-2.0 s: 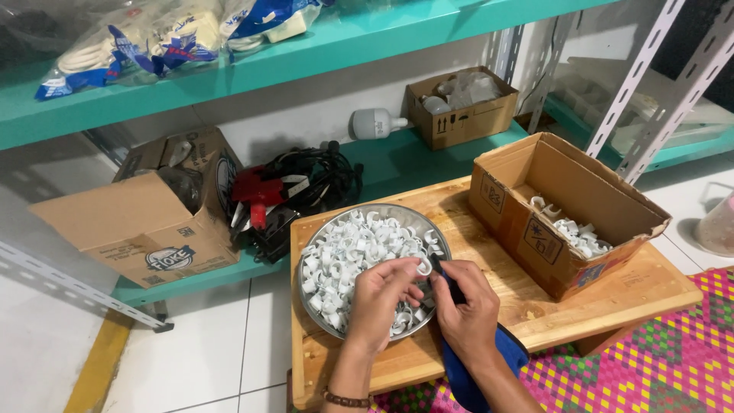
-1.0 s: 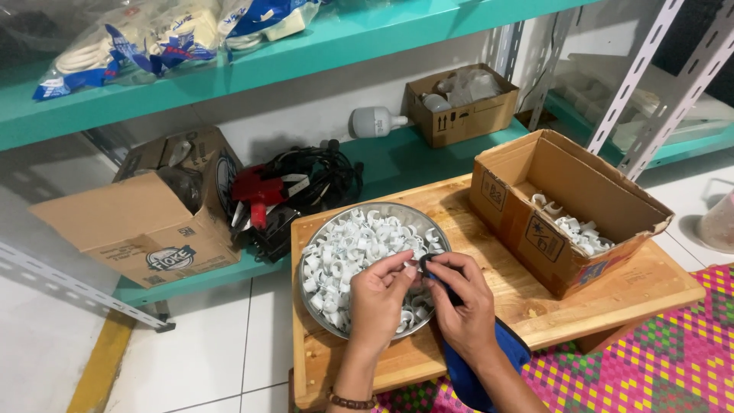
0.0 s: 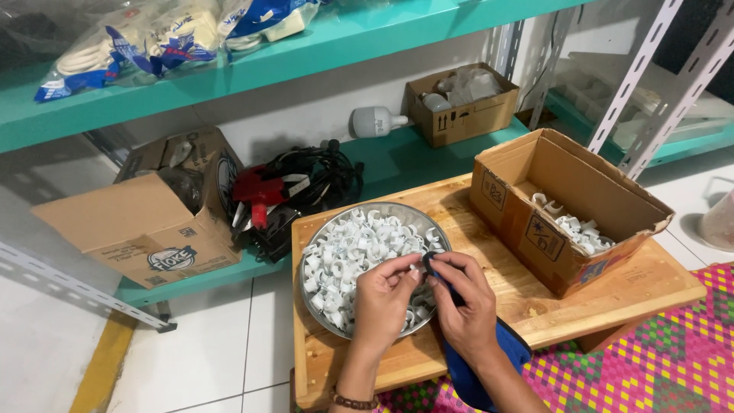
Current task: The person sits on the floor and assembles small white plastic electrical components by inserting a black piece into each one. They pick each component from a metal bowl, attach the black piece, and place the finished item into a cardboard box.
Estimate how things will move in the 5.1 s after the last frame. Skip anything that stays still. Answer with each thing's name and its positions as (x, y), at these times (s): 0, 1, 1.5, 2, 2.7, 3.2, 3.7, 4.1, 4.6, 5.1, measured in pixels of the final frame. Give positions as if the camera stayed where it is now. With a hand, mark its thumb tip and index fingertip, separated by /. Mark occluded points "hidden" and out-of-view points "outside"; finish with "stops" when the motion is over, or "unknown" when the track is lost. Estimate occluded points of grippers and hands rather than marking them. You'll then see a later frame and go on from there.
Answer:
left hand: (419, 273)/(421, 253) (423, 275)/(425, 257) (425, 274)/(427, 257) (420, 273)/(425, 255) (427, 273)/(422, 253) (417, 268)/(417, 247) (415, 272)/(408, 236) (424, 275)/(406, 233) (425, 271)/(422, 257) (422, 269)/(420, 254)

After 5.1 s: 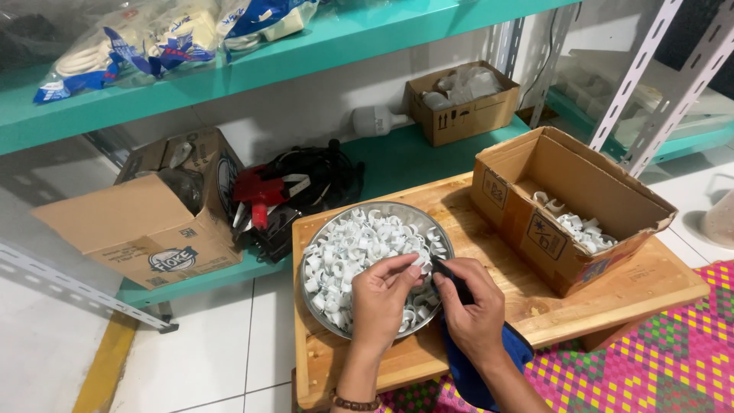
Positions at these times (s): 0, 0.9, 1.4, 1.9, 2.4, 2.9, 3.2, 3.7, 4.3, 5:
left hand: (421, 269)/(419, 254) (422, 269)/(426, 256) (421, 267)/(427, 260) (404, 264)/(414, 259) (427, 274)/(430, 265) (417, 267)/(428, 267) (424, 270)/(426, 264) (424, 268)/(432, 273) (415, 262)/(431, 271) (422, 271)/(429, 258)

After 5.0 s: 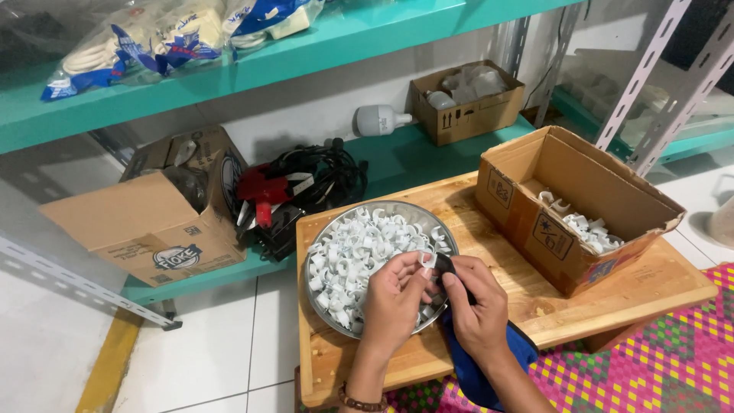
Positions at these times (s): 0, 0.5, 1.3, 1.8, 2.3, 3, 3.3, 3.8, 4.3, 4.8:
blue and black glove: (464, 367) (466, 368) (522, 342) (614, 301) (549, 312) (542, 338) (538, 337) (528, 336) stops
white plastic cable clip: (428, 259) (427, 260) (534, 242) hidden hidden hidden hidden hidden hidden hidden
white plastic cable clip: hidden hidden hidden hidden hidden hidden (410, 257) (430, 258) (426, 255) (429, 260)
left hand: (427, 269)/(433, 256) (430, 272)/(432, 257) (536, 251)/(534, 243) (627, 225)/(595, 200) (544, 250)/(543, 247) (413, 264)/(414, 262) (419, 258)/(419, 249) (431, 260)/(434, 257) (425, 263)/(429, 242) (432, 267)/(436, 247)
right hand: (448, 274)/(437, 271) (443, 279)/(439, 274) (554, 261)/(557, 257) (638, 233)/(633, 229) (564, 260)/(562, 253) (456, 260)/(457, 255) (452, 260)/(454, 255) (443, 263)/(439, 256) (446, 264)/(444, 256) (443, 270)/(438, 260)

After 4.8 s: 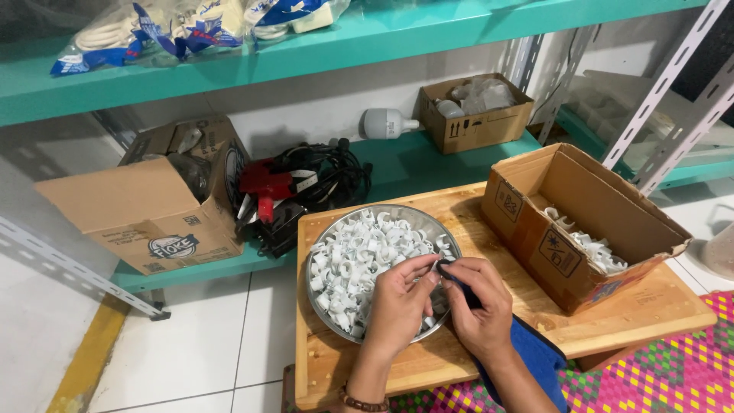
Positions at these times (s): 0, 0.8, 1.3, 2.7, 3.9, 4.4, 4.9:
left hand: (438, 275)/(442, 255) (445, 275)/(445, 258) (432, 271)/(433, 251) (422, 268)/(434, 264) (427, 276)/(442, 267) (436, 277)/(442, 276) (441, 278)/(443, 261)

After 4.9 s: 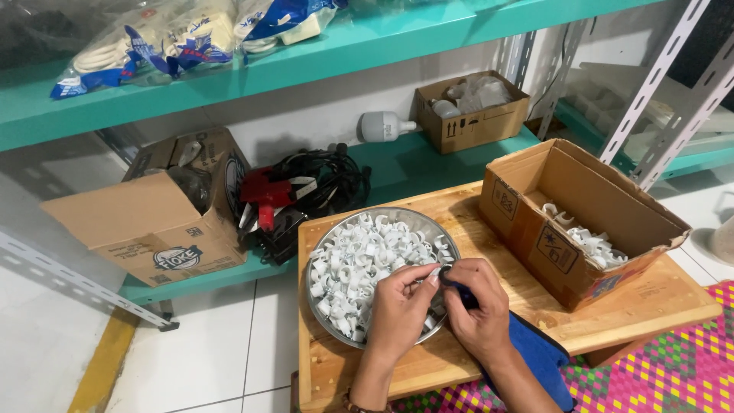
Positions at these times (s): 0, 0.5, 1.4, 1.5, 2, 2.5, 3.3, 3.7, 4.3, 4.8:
left hand: (438, 278)/(440, 262) (432, 279)/(441, 260) (430, 276)/(438, 267) (430, 275)/(435, 265) (427, 273)/(437, 263) (425, 273)/(435, 261) (425, 267)/(424, 259) (430, 270)/(424, 265) (433, 271)/(434, 269) (433, 274)/(434, 274)
right hand: (450, 282)/(447, 278) (450, 278)/(448, 272) (445, 280)/(439, 263) (443, 278)/(441, 261) (440, 281)/(442, 261) (442, 283)/(439, 264) (447, 277)/(447, 272) (458, 273)/(458, 268) (443, 280)/(443, 272) (441, 280)/(441, 269)

